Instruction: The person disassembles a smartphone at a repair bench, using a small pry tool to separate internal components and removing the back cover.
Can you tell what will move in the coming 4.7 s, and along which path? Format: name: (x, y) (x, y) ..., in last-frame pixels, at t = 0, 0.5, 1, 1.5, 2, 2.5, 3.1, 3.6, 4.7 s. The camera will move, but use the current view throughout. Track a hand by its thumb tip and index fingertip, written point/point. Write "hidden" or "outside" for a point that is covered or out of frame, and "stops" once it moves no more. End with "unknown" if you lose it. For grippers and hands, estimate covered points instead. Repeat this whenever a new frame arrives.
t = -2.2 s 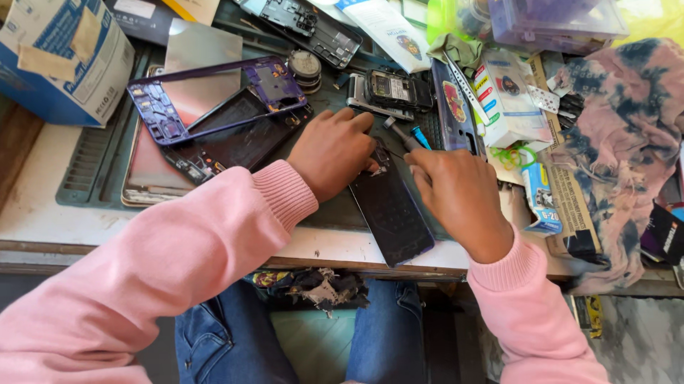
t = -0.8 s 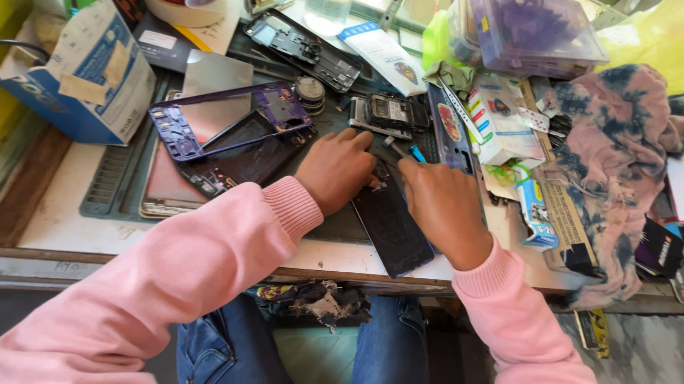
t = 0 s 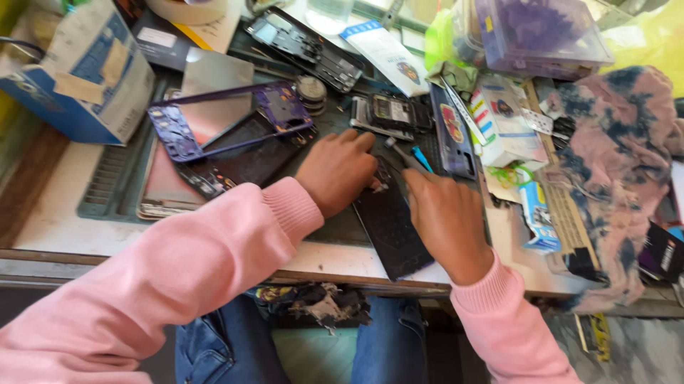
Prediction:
left hand: (370, 182)/(358, 177) (375, 176)/(371, 162) (373, 179)/(358, 170) (372, 186)/(357, 178) (368, 186)/(359, 179) (370, 185)/(360, 180) (370, 184)/(361, 177) (366, 183)/(358, 178) (347, 153)/(349, 151)
right hand: (412, 188)/(408, 181) (405, 193)/(398, 178) (413, 191)/(407, 179) (420, 198)/(415, 183) (416, 207)/(407, 190) (412, 208)/(405, 187) (412, 202)/(403, 182) (408, 201)/(401, 187) (418, 183)/(414, 169)

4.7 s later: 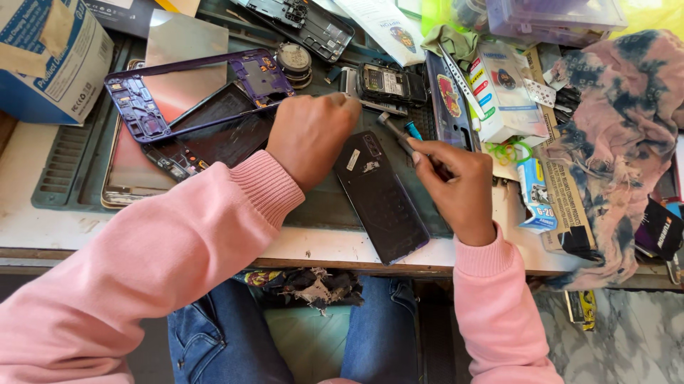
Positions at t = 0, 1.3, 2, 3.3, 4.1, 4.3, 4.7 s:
dark phone back cover: (381, 197) (373, 205) (372, 202) (329, 207) (328, 214) (331, 210) (318, 204)
thin metal pry tool: (408, 148) hidden hidden (439, 263) (419, 244) (414, 239) (404, 229)
left hand: (340, 125)/(342, 122) (350, 149)/(344, 142) (355, 146)/(348, 137) (276, 249)/(276, 252) (338, 214)/(322, 175) (348, 223)/(338, 190) (372, 221)/(361, 190)
right hand: (416, 157)/(413, 142) (420, 195)/(415, 183) (428, 236)/(425, 220) (445, 283)/(451, 268) (422, 246)/(419, 229) stops

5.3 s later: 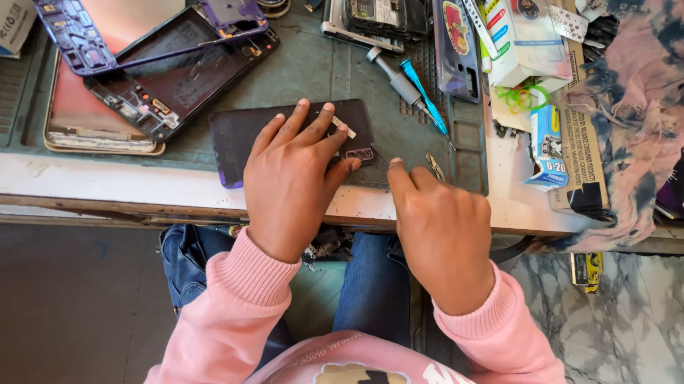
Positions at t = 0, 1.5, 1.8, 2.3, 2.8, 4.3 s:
right hand: (408, 193)/(398, 167) (414, 198)/(407, 176) (417, 206)/(394, 169) (410, 202)/(383, 163) (404, 204)/(381, 156) (420, 205)/(397, 166)

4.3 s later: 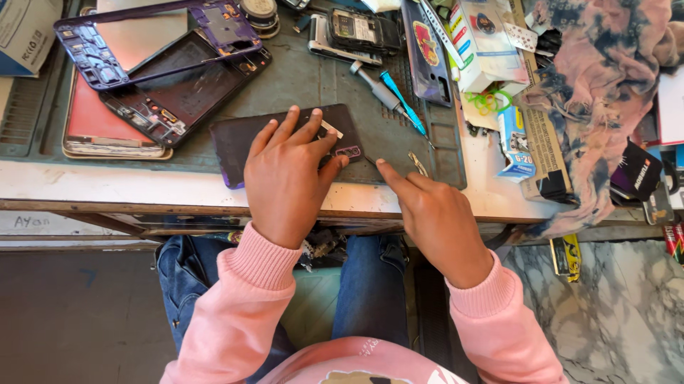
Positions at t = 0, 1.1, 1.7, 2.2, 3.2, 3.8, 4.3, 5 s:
thin metal pry tool: (373, 162) hidden hidden hidden hidden (373, 160) (366, 160) (355, 159)
left hand: (345, 160)/(334, 135) (346, 161)/(337, 136) (349, 161)/(340, 135) (347, 162)/(340, 136) (342, 162)/(342, 138) (330, 158)/(341, 135) stops
right hand: (404, 197)/(381, 163) (401, 201)/(377, 158) (401, 201)/(379, 154) (405, 207)/(388, 168) (396, 204)/(370, 167) (400, 197)/(379, 162) (388, 207)/(366, 164) (387, 203)/(366, 164)

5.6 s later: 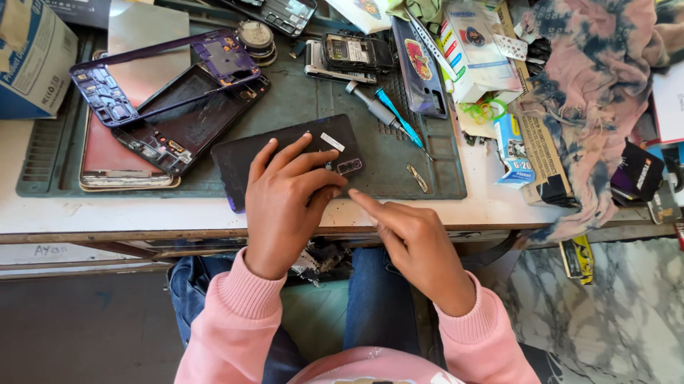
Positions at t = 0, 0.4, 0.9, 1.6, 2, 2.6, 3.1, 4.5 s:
dark phone back cover: (287, 162) (281, 158) (294, 158) (308, 148) (309, 149) (310, 151) (306, 147) (304, 144)
thin metal pry tool: (368, 175) (381, 175) (388, 173) (375, 185) (369, 183) (379, 185) (359, 179) (368, 179)
left hand: (333, 186)/(339, 177) (334, 178)/(304, 121) (304, 119)/(299, 103) (329, 133)/(326, 123) (330, 133)/(325, 125) (332, 132)/(326, 124) (329, 131)/(321, 122) (331, 129)/(325, 117)
right hand: (382, 224)/(356, 186) (400, 206)/(388, 174) (404, 201)/(397, 174) (394, 200)/(396, 198) (402, 186)/(408, 192) (413, 193)/(410, 190) (394, 188)/(388, 184) (404, 193)/(398, 188)

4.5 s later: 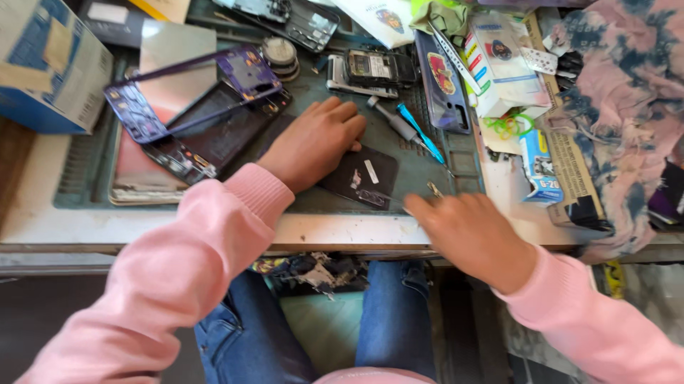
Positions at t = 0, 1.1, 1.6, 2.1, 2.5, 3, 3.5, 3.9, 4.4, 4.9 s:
thin metal pry tool: (395, 199) (398, 199) (392, 194) (412, 200) (417, 194) (412, 203) (412, 190) (405, 195) (414, 185) (421, 175)
left hand: (361, 148)/(355, 136) (360, 147)/(354, 135) (359, 149)/(354, 135) (361, 164)/(360, 157) (367, 188)/(367, 183) (382, 168)/(368, 159) (373, 201)/(391, 163) (373, 201)/(390, 162) (372, 201)/(390, 163) (365, 203)/(378, 164)
right hand: (432, 216)/(427, 210) (429, 211)/(425, 207) (426, 209)/(421, 204) (421, 216)/(425, 212) (425, 207)/(429, 205) (443, 218)/(442, 217) (455, 214)/(425, 178) (453, 220)/(418, 193) (452, 222)/(417, 192) (453, 211)/(429, 175)

